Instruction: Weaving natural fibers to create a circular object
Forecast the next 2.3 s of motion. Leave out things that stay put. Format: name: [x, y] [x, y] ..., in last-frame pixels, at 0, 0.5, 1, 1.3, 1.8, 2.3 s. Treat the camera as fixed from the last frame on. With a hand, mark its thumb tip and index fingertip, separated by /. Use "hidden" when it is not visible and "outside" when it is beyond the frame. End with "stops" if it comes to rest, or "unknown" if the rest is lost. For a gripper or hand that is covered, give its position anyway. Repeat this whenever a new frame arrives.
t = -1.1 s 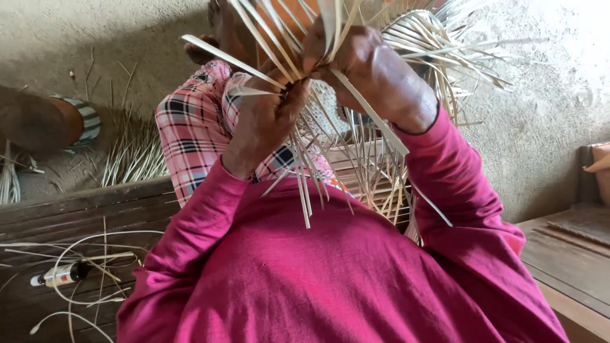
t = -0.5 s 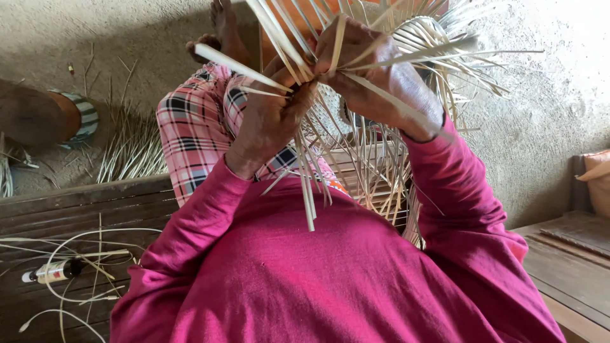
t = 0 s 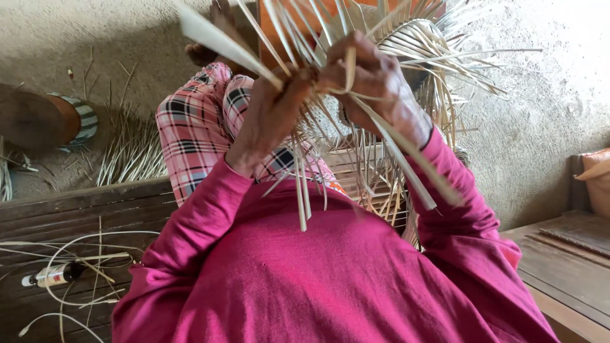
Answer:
partly woven palm fiber piece: [316, 88] [318, 90] [315, 89] [319, 86] [320, 82] [326, 77]
left hand: [310, 84]/[321, 91] [319, 88]/[319, 76] [285, 89]/[308, 79] [318, 86]/[316, 89] [321, 70]/[306, 102] [325, 76]/[326, 56]
right hand: [312, 72]/[321, 79] [316, 62]/[320, 74] [323, 77]/[325, 73] [323, 81]/[321, 77] [328, 76]/[331, 79] [332, 56]/[326, 48]

